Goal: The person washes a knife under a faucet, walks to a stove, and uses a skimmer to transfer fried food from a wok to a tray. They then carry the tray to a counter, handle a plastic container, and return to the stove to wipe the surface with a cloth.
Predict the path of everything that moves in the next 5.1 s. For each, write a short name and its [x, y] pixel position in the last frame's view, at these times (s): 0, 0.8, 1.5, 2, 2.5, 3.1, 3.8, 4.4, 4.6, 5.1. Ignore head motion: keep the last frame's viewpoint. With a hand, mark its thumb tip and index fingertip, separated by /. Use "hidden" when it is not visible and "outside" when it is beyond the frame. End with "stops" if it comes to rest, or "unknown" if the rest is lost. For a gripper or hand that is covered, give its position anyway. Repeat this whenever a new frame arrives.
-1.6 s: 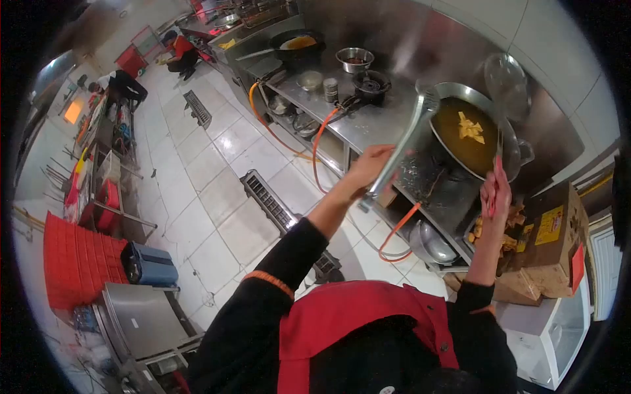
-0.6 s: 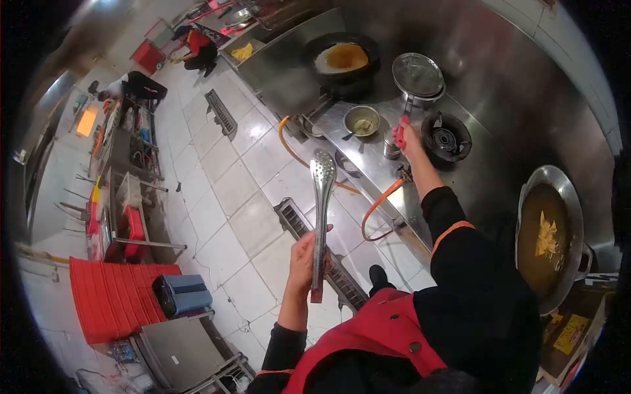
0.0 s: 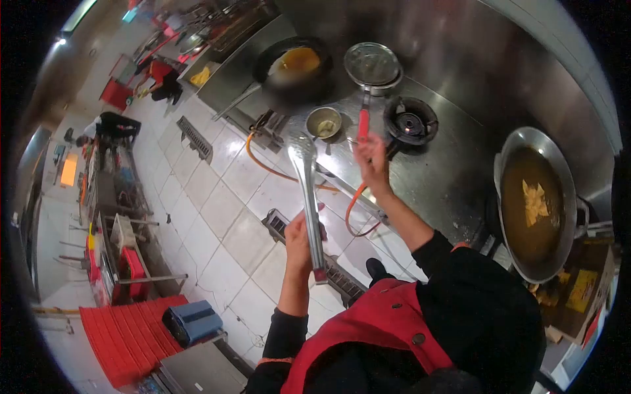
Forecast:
metal tongs: [310, 205] [514, 307] [542, 253] [555, 253] [585, 284] [584, 318] [541, 342] hidden hidden hidden
bunch of fried wontons: [534, 203] [534, 203] [534, 203] [546, 208] [584, 216] [593, 259] [545, 315] hidden hidden hidden
left hand: [312, 213]/[323, 206] [399, 325]/[404, 312] [323, 342]/[323, 338] [328, 347]/[327, 345] [359, 341]/[357, 336] [349, 336]/[348, 335] [365, 327]/[364, 325] [380, 326]/[379, 323] [390, 323]/[389, 321] [414, 319]/[412, 316]
right hand: [356, 151]/[369, 137] [489, 333]/[502, 311] [535, 258]/[538, 253] [552, 257]/[549, 256] [575, 291]/[582, 271] [572, 321]/[581, 304] [538, 340]/[543, 329] unknown

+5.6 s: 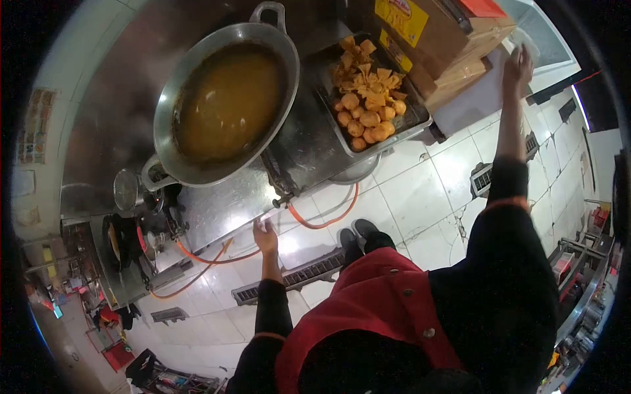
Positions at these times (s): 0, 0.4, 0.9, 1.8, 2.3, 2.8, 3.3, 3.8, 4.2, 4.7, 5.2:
metal tray of fried food: [367, 96] [367, 96] [367, 96] [367, 96] [371, 98] [402, 170] [493, 251] [533, 298] [541, 299] [541, 299] [545, 323]
left hand: [268, 221]/[258, 219] [268, 191]/[273, 195] [272, 195]/[275, 200] [271, 194]/[280, 197] [317, 228]/[314, 228] [376, 227]/[372, 217] [460, 290]/[463, 278] [519, 308]/[524, 298] [532, 279]/[536, 277] [543, 263]/[545, 265] [559, 284]/[560, 282]
right hand: [512, 48]/[519, 46] [417, 211]/[420, 204] [428, 194]/[429, 190] [431, 172]/[428, 168] [411, 122]/[413, 127] [441, 212]/[440, 213] [484, 299]/[486, 293] [508, 341]/[506, 340] [510, 342]/[510, 340] [511, 332]/[513, 330] [520, 340]/[521, 343]

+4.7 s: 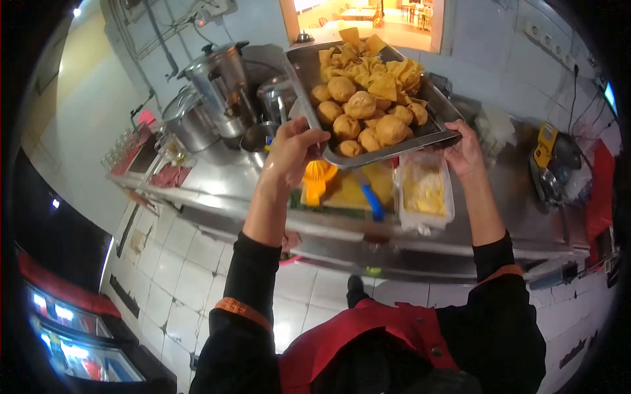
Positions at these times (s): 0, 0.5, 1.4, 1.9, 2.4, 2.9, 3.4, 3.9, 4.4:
metal tray of fried food: [373, 101] [388, 68] [377, 58] stops
plastic container of yellow wrappers: [425, 190] [425, 190] [425, 190] [425, 190] [417, 210] [382, 224] [357, 226] [389, 246] [387, 249]
translucent plastic lid with paper liner: hidden hidden hidden hidden hidden [420, 218] [447, 240] [418, 226] [407, 243]
left hand: [325, 134]/[326, 129] [334, 82]/[330, 83] unknown
right hand: [449, 124]/[440, 122] [434, 99]/[432, 95] unknown

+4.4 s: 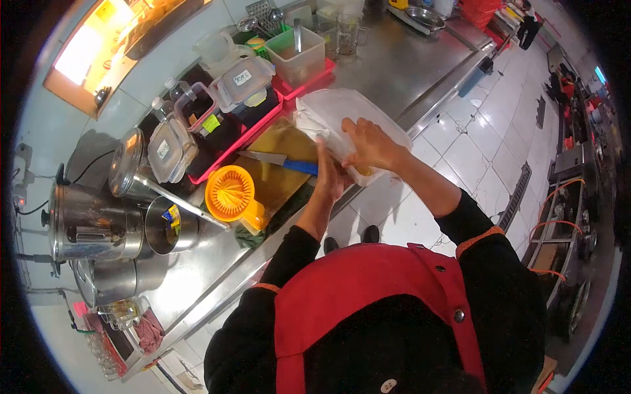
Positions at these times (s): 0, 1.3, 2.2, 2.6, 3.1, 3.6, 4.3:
plastic container of yellow wrappers: [353, 148] [351, 140] [484, 116] [520, 102] [535, 93] [523, 58] [530, 34]
translucent plastic lid with paper liner: [353, 126] [354, 134] [490, 112] [523, 98] [537, 90] [525, 56] [531, 34]
left hand: [319, 139]/[345, 140] [354, 139]/[350, 134] [492, 102]/[481, 93] [519, 86]/[511, 76] [535, 85]/[532, 81] [525, 55]/[524, 55] [533, 34]/[532, 35]
right hand: [350, 155]/[350, 127] [385, 128]/[391, 116] [514, 117]/[510, 118] [539, 104]/[538, 106] [551, 92]/[548, 95] [540, 109]/[539, 112] [546, 105]/[546, 106]

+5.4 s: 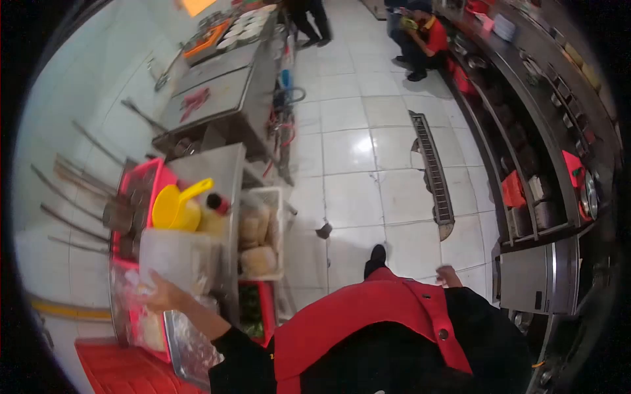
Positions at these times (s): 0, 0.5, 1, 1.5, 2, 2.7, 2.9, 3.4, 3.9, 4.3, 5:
olive-brown wiping cloth: hidden hidden hidden hidden hidden [450, 2] [450, 2] [453, 8] [461, 13] [427, 15] [367, 33]
left hand: [156, 270]/[135, 290] [325, 169]/[317, 164] [330, 140]/[329, 143] [386, 67]/[384, 69] [366, 68]/[367, 71] [389, 46]/[387, 50] [405, 42]/[403, 46] [412, 30]/[409, 32] [415, 36]/[412, 39] [412, 30]/[406, 32] [378, 39]/[377, 40]
right hand: [437, 283]/[438, 283] [428, 158]/[428, 161] [469, 191]/[470, 193] [466, 111]/[466, 114] [452, 73]/[452, 74] [454, 11]/[456, 11] [452, 6]/[455, 4] [456, 11]/[456, 8] [459, 14]/[459, 14] [424, 15]/[423, 17] [357, 26]/[357, 30]

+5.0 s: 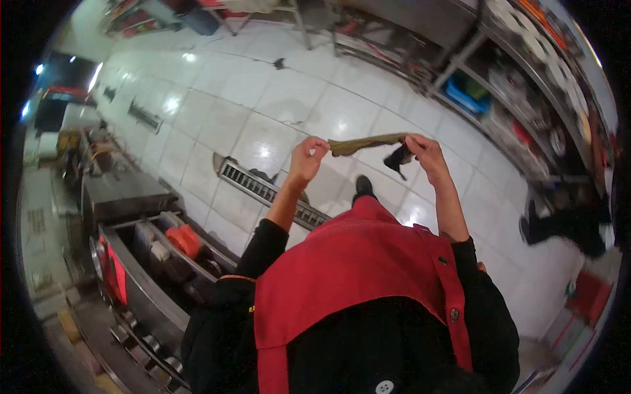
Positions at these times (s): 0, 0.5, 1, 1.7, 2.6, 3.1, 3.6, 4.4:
olive-brown wiping cloth: [370, 146] [260, 93] [185, 57] [126, 74] [96, 76] [87, 83] [81, 94] [77, 151]
left hand: [325, 148]/[326, 148] [242, 118]/[243, 121] [179, 68]/[175, 65] [123, 84]/[124, 84] [92, 79]/[93, 79] [83, 85]/[81, 86] [90, 110]/[91, 114] [98, 122]/[99, 123]
right hand: [408, 141]/[404, 141] [268, 65]/[266, 68] [180, 40]/[181, 45] [129, 67]/[131, 69] [96, 76]/[98, 78] [89, 81]/[88, 84] [80, 93]/[80, 96] [79, 151]/[76, 154]

